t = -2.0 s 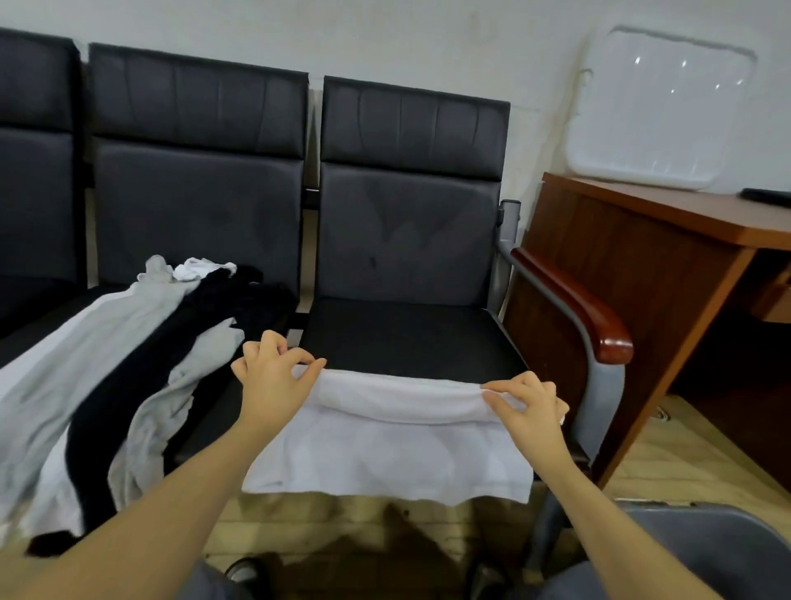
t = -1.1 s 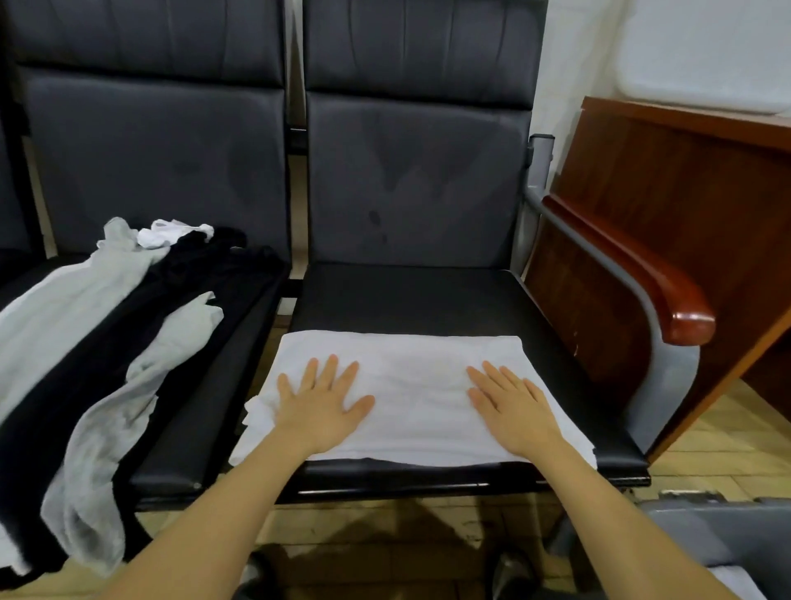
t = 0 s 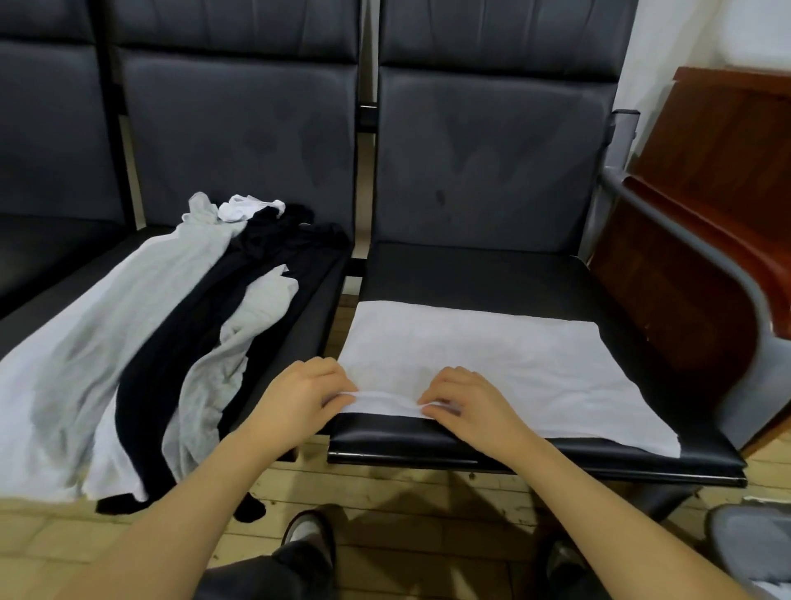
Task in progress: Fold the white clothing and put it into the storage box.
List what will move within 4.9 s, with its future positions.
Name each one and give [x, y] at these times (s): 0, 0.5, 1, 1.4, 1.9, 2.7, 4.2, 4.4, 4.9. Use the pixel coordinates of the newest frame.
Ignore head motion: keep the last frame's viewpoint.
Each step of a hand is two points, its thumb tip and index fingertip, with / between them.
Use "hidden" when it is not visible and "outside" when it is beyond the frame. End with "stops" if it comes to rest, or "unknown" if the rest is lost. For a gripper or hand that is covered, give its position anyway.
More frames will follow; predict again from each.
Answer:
white sleeveless shirt: [494, 371] [497, 375] [487, 373] [481, 372] [472, 373] [489, 387] [505, 389] [505, 387] [503, 380]
left hand: [355, 398]/[355, 396] [368, 399]/[345, 409] [377, 334]/[365, 316] [361, 331]/[353, 315] [369, 296]/[379, 276] [508, 328]/[520, 296] [490, 343]/[491, 319] [487, 345]/[488, 319] [475, 355]/[474, 324]
right hand: [422, 405]/[415, 401] [423, 420]/[415, 411] [506, 355]/[500, 337] [487, 360]/[478, 336] [440, 366]/[438, 337] [529, 374]/[519, 360] [566, 342]/[566, 336] [528, 331]/[530, 305] [528, 337]/[518, 331]

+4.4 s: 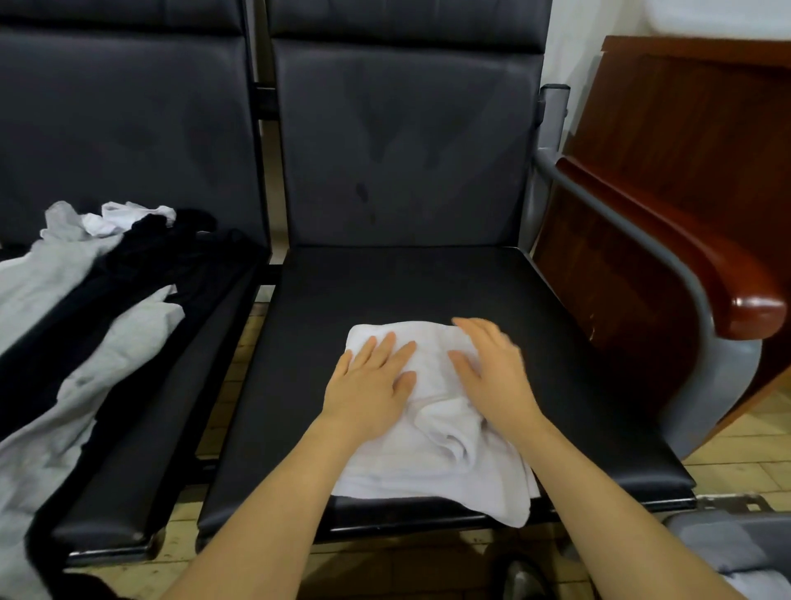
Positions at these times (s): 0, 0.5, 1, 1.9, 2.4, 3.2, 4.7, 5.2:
white sleeveless shirt: [433, 417] [429, 409] [419, 418] [418, 407] [418, 384] [414, 403] [586, 450] outside
left hand: [408, 369]/[411, 335] [393, 384]/[393, 344] [404, 469]/[408, 409] [374, 492]/[381, 463] [362, 434]/[364, 414] [361, 452]/[368, 434] [481, 348]/[498, 310] outside
right hand: [455, 347]/[457, 316] [456, 355]/[448, 345] [439, 408]/[433, 413] [456, 476]/[449, 401] [449, 437]/[441, 423] [463, 452]/[454, 444] [667, 371]/[643, 323] outside

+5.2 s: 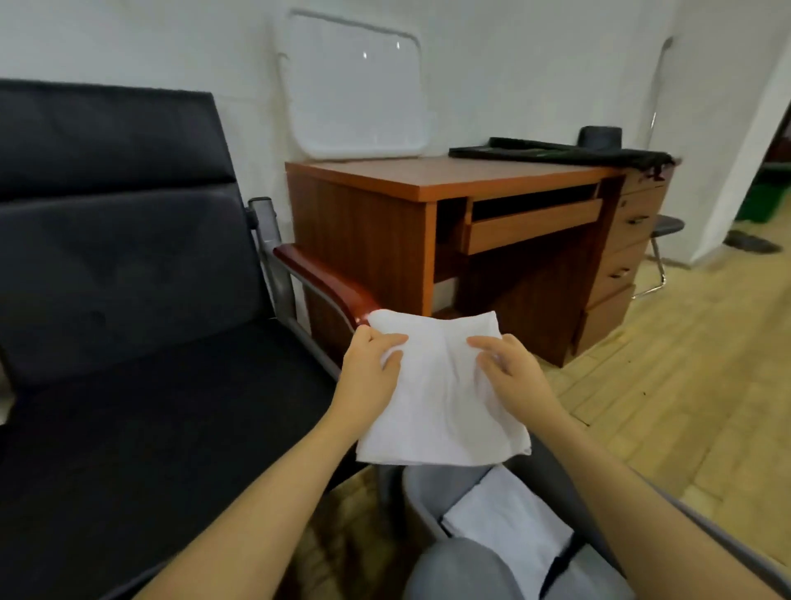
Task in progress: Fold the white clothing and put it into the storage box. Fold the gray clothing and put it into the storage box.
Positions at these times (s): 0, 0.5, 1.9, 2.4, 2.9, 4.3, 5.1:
white sleeveless shirt: [440, 390] [517, 496] [483, 494] stops
left hand: [396, 347]/[403, 328] [496, 451]/[500, 444] [508, 438]/[513, 416] [362, 381]/[366, 348] outside outside unknown
right hand: [482, 349]/[469, 336] [551, 485]/[544, 464] [531, 455]/[532, 438] [407, 375]/[407, 365] [22, 452]/[37, 427] outside outside

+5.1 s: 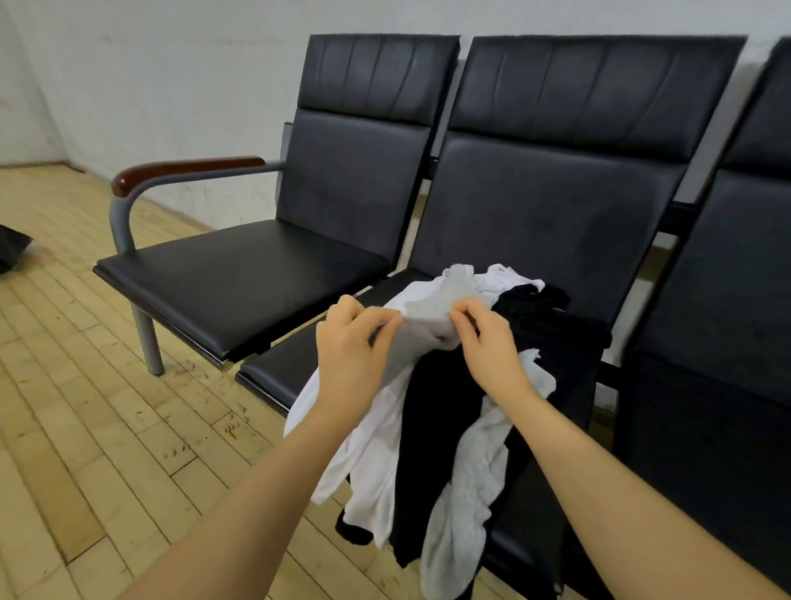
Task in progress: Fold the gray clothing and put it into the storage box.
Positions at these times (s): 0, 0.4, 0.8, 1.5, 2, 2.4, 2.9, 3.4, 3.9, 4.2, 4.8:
gray sleeveless shirt: [423, 328] [602, 343] hidden hidden outside outside outside outside outside outside outside
left hand: [396, 315]/[399, 316] [533, 187]/[531, 184] outside outside outside outside outside outside outside outside outside
right hand: [455, 313]/[451, 327] [659, 190]/[635, 198] unknown

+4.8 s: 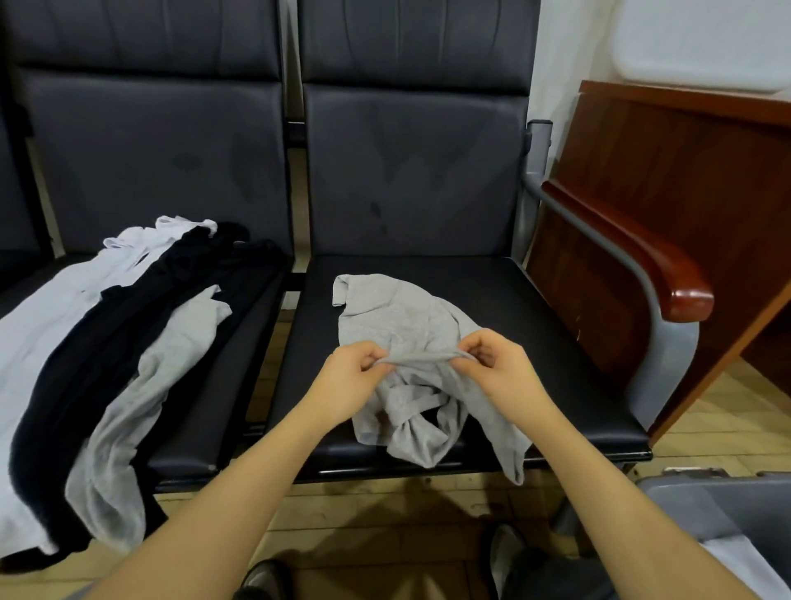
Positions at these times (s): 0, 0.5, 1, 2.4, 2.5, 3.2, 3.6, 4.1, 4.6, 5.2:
gray sleeveless shirt: [420, 365] [420, 364] [403, 360] [400, 367] [397, 368] [384, 366] [369, 358] [379, 356] [385, 349] [388, 334]
left hand: [390, 363]/[392, 372] [402, 342]/[390, 324] [351, 381]/[348, 369] [323, 402]/[330, 389] [323, 397]/[331, 392] [318, 332]/[326, 329] [335, 303]/[341, 298] [435, 356]/[432, 340] [429, 335]/[429, 342] [401, 299]/[403, 305]
right hand: [453, 359]/[454, 356] [471, 332]/[460, 331] [373, 367]/[380, 355] [397, 396]/[398, 394] [398, 394]/[400, 398] [418, 364]/[415, 347] [409, 363]/[409, 342] [457, 381]/[462, 375] [438, 385]/[447, 363] [435, 345]/[440, 331]

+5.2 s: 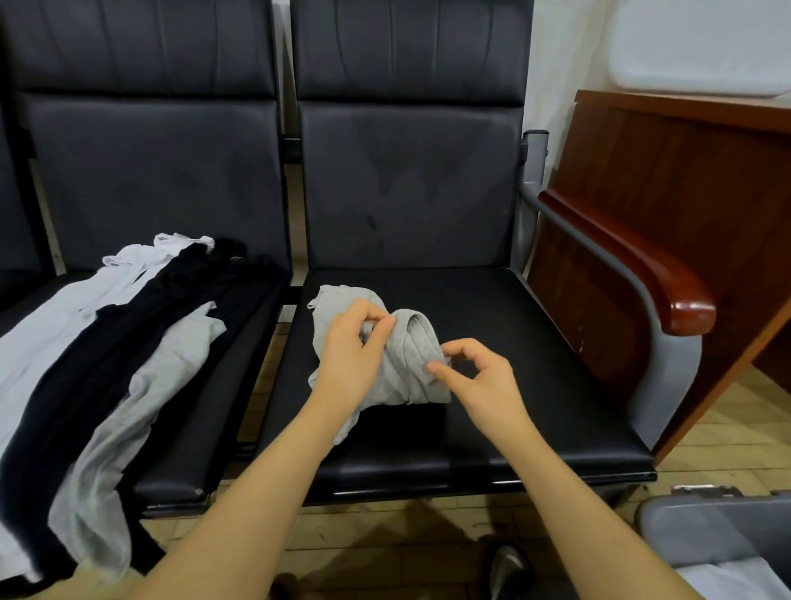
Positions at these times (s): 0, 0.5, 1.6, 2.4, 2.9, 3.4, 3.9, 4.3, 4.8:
gray sleeveless shirt: [377, 353] [375, 356] [389, 385] [352, 389] [358, 380] [399, 328] [451, 344] [433, 387] [415, 404]
left hand: [390, 316]/[392, 322] [382, 316]/[387, 323] [382, 377]/[398, 379] [290, 470]/[294, 454] [269, 316]/[276, 318] [191, 3]/[214, 9] outside [297, 241]/[284, 224] [269, 195]/[268, 208]
right hand: [424, 365]/[430, 349] [413, 364]/[422, 352] [467, 370]/[460, 358] [420, 403]/[417, 398] [460, 299]/[452, 305] outside outside [598, 190]/[597, 184] [624, 225]/[622, 234]

